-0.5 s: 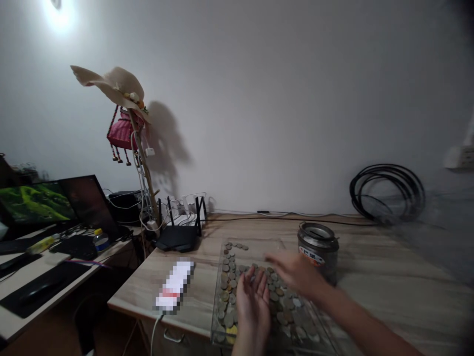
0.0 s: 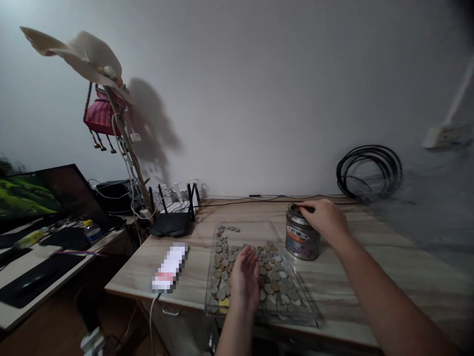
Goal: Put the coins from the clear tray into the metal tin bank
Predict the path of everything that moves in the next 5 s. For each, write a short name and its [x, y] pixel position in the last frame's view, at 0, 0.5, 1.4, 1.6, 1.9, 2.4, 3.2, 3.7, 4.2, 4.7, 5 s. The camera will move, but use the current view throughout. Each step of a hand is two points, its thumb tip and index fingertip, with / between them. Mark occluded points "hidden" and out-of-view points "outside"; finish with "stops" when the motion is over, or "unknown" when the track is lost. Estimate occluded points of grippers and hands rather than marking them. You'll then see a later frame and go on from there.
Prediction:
left hand: [245, 254]/[249, 247] [249, 240]/[247, 235] [254, 303]/[261, 299] [251, 305]/[260, 304] [244, 304]/[255, 311] [248, 269]/[248, 263] [236, 258]/[243, 256] [235, 258]/[240, 255] [235, 258]/[239, 254] [240, 257]/[245, 256] [236, 258]/[237, 256]
right hand: [302, 207]/[300, 205] [253, 261]/[247, 248] [255, 270]/[251, 259] [263, 291]/[251, 270] [272, 302]/[259, 291] [291, 310]/[270, 303] [289, 296]/[278, 280] [301, 307]/[292, 302] [304, 309]/[294, 310] [250, 254]/[248, 254] [238, 260]/[241, 265]

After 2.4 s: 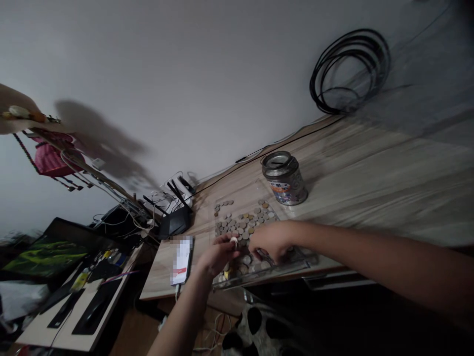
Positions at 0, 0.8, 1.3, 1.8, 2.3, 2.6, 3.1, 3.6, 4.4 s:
left hand: [237, 243]/[237, 236] [227, 237]/[229, 234] [226, 236]/[227, 233] [226, 236]/[226, 233] [229, 235]/[231, 232] [227, 236]/[225, 235] [225, 235]/[226, 236] [228, 236]/[227, 231] [228, 235]/[229, 230]
right hand: [282, 264]/[263, 265] [281, 250]/[269, 239] [291, 257]/[282, 256] [293, 257]/[286, 261] [235, 229]/[236, 229] [226, 239]/[231, 242] [267, 162]/[269, 165] [270, 165]/[273, 162] [227, 198]/[231, 198]

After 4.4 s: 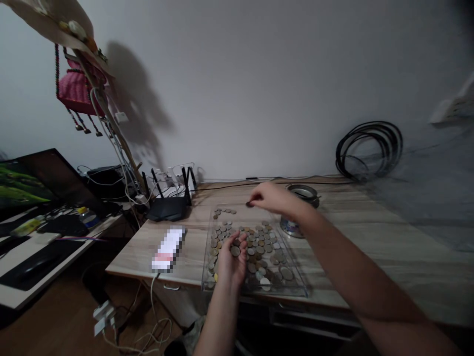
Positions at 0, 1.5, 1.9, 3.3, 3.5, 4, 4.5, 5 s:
handful of coins: [236, 250] hidden [235, 214] [233, 213] [234, 214] [235, 215] [237, 217] [240, 216]
left hand: [237, 238]/[238, 233] [243, 201]/[246, 201] [243, 208]/[247, 205] [241, 203]/[238, 205] [244, 205]/[241, 207] [246, 207]/[243, 210] [243, 215]/[248, 211] [248, 207]/[246, 213]
right hand: [253, 203]/[253, 206] [242, 209]/[242, 209] [287, 182]/[282, 182] [255, 218]/[251, 218] [291, 183]/[292, 183] [255, 201]/[254, 199] [274, 188]/[271, 186] [298, 183]/[294, 182]

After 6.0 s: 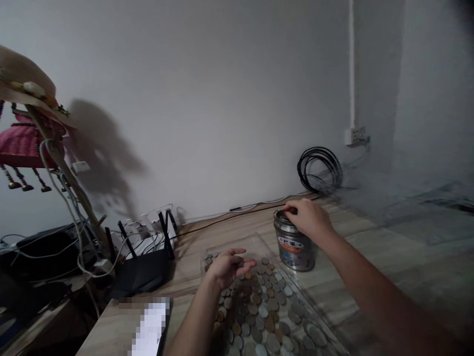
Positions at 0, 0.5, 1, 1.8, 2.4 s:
left hand: [242, 261]/[244, 250] [233, 243]/[245, 247] [242, 259]/[248, 249] [227, 235]/[248, 239] [246, 269]/[244, 263]
right hand: [288, 211]/[285, 210] [246, 262]/[246, 261] [263, 224]/[259, 226] [243, 260]/[242, 260] [288, 212]/[286, 215]

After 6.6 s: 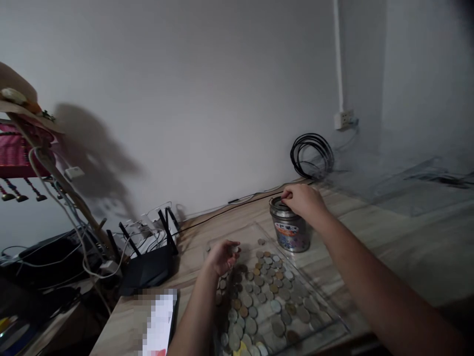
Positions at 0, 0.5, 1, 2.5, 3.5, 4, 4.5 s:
left hand: [233, 243]/[238, 244] [240, 247]/[241, 246] [243, 244]/[241, 251] [238, 247]/[242, 243] [236, 247]/[243, 243] [239, 253]/[244, 244] [242, 248]/[245, 246]
right hand: [284, 200]/[283, 200] [240, 246]/[239, 246] [278, 197]/[275, 198] [282, 199]/[280, 200] [253, 217]/[251, 220] [273, 199]/[270, 198] unknown

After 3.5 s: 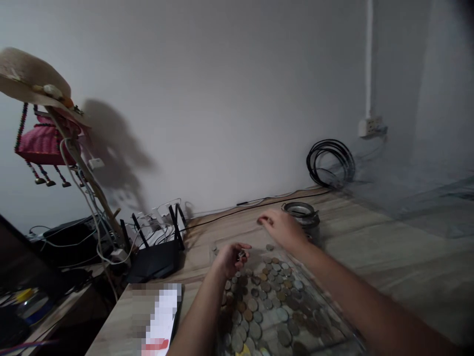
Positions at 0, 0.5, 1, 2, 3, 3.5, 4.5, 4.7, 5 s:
left hand: [243, 248]/[251, 246] [247, 255]/[252, 247] [250, 250]/[253, 249] [250, 248]/[249, 236] [249, 256]/[250, 245] [250, 246]/[251, 242] [251, 255]/[248, 240] [251, 255]/[249, 241] [248, 251]/[250, 243]
right hand: [264, 220]/[261, 223] [287, 204]/[284, 202] unknown

